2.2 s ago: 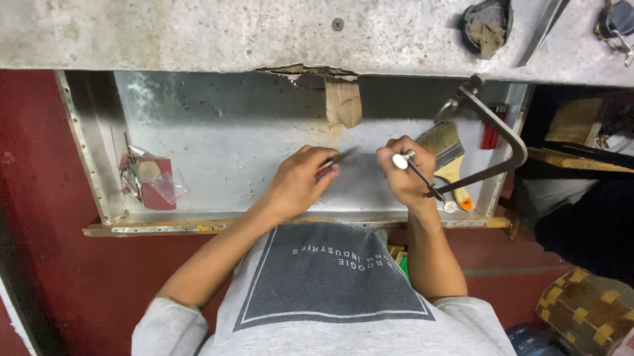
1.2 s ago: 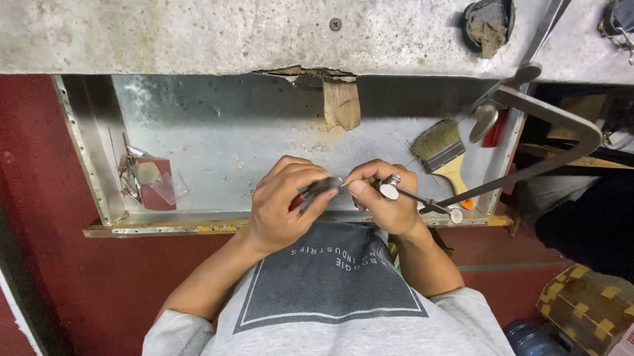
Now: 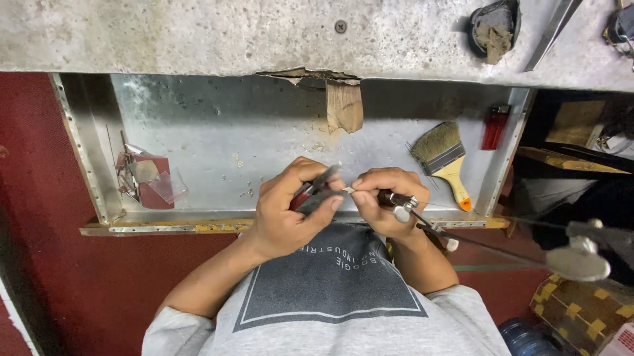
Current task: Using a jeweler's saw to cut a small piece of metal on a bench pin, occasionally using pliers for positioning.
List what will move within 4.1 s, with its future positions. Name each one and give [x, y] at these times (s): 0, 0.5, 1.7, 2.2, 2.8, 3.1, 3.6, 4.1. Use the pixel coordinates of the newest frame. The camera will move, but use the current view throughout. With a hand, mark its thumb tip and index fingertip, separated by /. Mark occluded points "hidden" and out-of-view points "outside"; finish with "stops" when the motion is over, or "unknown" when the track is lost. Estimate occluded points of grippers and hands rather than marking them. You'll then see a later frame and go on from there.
jeweler's saw: [515, 242] [506, 241] [517, 190] [515, 178] [391, 144] [366, 135] stops
red-handled pliers: [313, 187] [317, 172] [318, 191] [321, 193] hidden hidden hidden hidden
small metal piece: [348, 190] [341, 190] [352, 178] [356, 178] [331, 134] [334, 129] [328, 128] [328, 129]
left hand: [337, 193]/[334, 177] [335, 192]/[334, 170] [292, 205]/[326, 181] [295, 206]/[330, 181] [304, 177]/[319, 131] [294, 179]/[319, 128] [285, 176]/[319, 128] [289, 174]/[318, 125]
right hand: [354, 187]/[351, 184] [339, 193]/[341, 182] [361, 174]/[358, 163] [361, 173]/[360, 169] [351, 157]/[343, 144] [347, 146]/[344, 145] [346, 143]/[349, 146] [343, 144]/[352, 152]

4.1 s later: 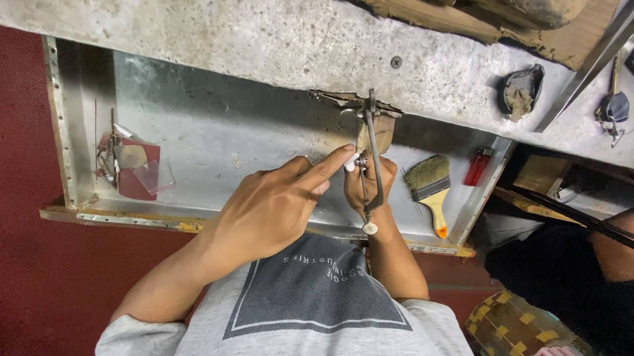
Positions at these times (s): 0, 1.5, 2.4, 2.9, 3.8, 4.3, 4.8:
jeweler's saw: [372, 158] [363, 158] [364, 166] [364, 165] [368, 182] [370, 183] [367, 178]
right hand: [356, 164]/[360, 172] [357, 158]/[363, 182] [358, 157]/[351, 165] [356, 163]/[353, 173] [357, 171]/[358, 183] [359, 169]/[365, 188] [360, 169]/[365, 187]

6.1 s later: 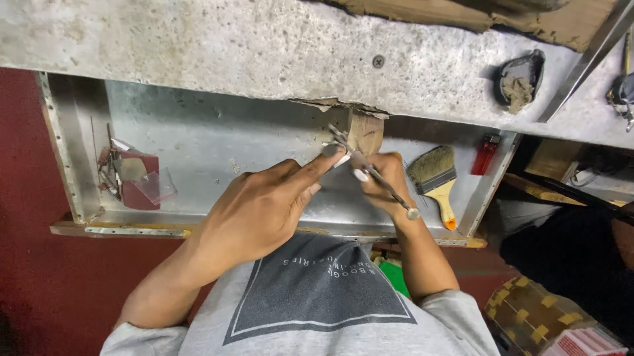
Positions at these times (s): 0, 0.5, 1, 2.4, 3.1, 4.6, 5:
jeweler's saw: [369, 171] [365, 173] [369, 174] [360, 167] [354, 168] [367, 175] [369, 177]
small metal piece: [348, 156] [347, 157] [347, 157] [346, 157] [346, 164] [361, 162] [366, 165]
left hand: [310, 194]/[335, 152] [309, 194]/[336, 151] [310, 192]/[335, 152] [312, 189]/[340, 147] [305, 197]/[329, 164] [323, 198]/[353, 166] [322, 204]/[356, 167]
right hand: [353, 169]/[376, 183] [355, 163]/[365, 181] [360, 167]/[365, 181] [351, 159]/[374, 177] [345, 169]/[346, 182] [360, 170]/[367, 190] [360, 173]/[366, 191]

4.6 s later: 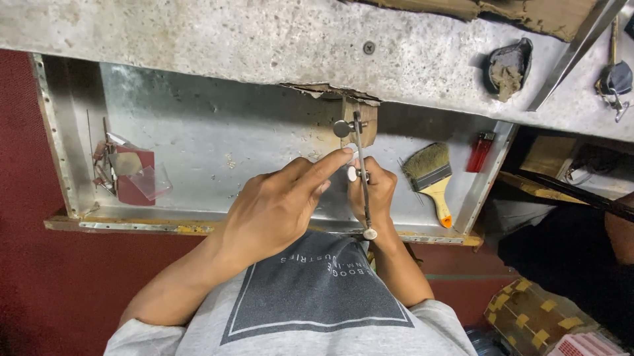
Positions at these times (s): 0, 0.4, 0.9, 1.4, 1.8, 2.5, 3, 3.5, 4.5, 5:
jeweler's saw: [362, 168] [364, 170] [366, 170] [372, 179] [360, 157] [497, 224] [516, 230] [479, 201] [370, 147] [371, 162]
red-handled pliers: hidden hidden hidden [348, 162] [345, 162] [338, 200] [335, 199] [323, 169] hidden hidden
small metal piece: [354, 150] [359, 154] [360, 151] [362, 151] [359, 151] [363, 187] [362, 190] [345, 153] [346, 144] [346, 145]
left hand: [316, 187]/[345, 153] [315, 193]/[348, 154] [317, 192]/[350, 147] [324, 186]/[352, 144] [321, 188]/[352, 145] [316, 215]/[347, 183] [313, 214]/[341, 185] [314, 192]/[333, 152] [304, 193]/[332, 143] [305, 188]/[334, 144]
right hand: [355, 163]/[362, 183] [355, 166]/[360, 184] [355, 161]/[354, 171] [356, 167]/[364, 189] [361, 157]/[362, 170] [363, 189]/[353, 171] [358, 194]/[359, 181] [356, 169]/[359, 163] [345, 144]/[343, 128] [346, 157]/[349, 178]

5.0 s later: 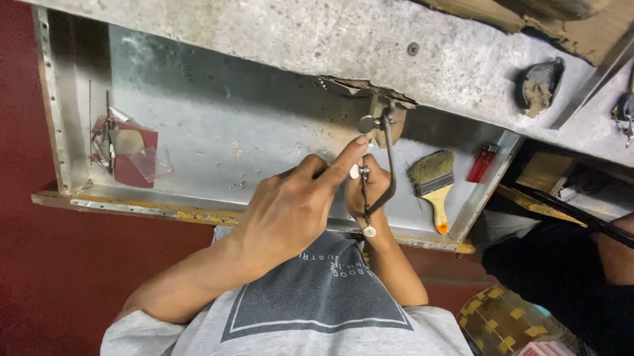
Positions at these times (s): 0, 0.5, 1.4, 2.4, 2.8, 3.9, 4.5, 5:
jeweler's saw: [383, 163] [378, 168] [379, 172] [377, 175] [374, 177] [370, 165] [364, 158] [364, 157]
right hand: [360, 156]/[359, 178] [361, 168]/[366, 181] [360, 170]/[365, 184] [366, 166]/[366, 172] [363, 167]/[363, 179] [364, 162]/[366, 174] [366, 148]/[368, 165] [366, 153]/[368, 165]

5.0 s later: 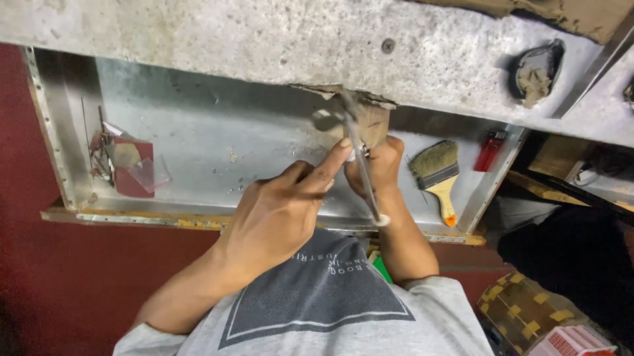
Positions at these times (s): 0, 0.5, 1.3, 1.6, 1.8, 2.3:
jeweler's saw: [360, 156] [354, 158] [352, 169] [351, 166] [351, 167] [355, 172]
left hand: [313, 190]/[344, 149] [317, 190]/[343, 149] stops
right hand: [361, 152]/[365, 164] [361, 151]/[368, 165] [358, 160]/[362, 169] [357, 160]/[356, 164] [353, 162]/[361, 176] [359, 165]/[369, 182]

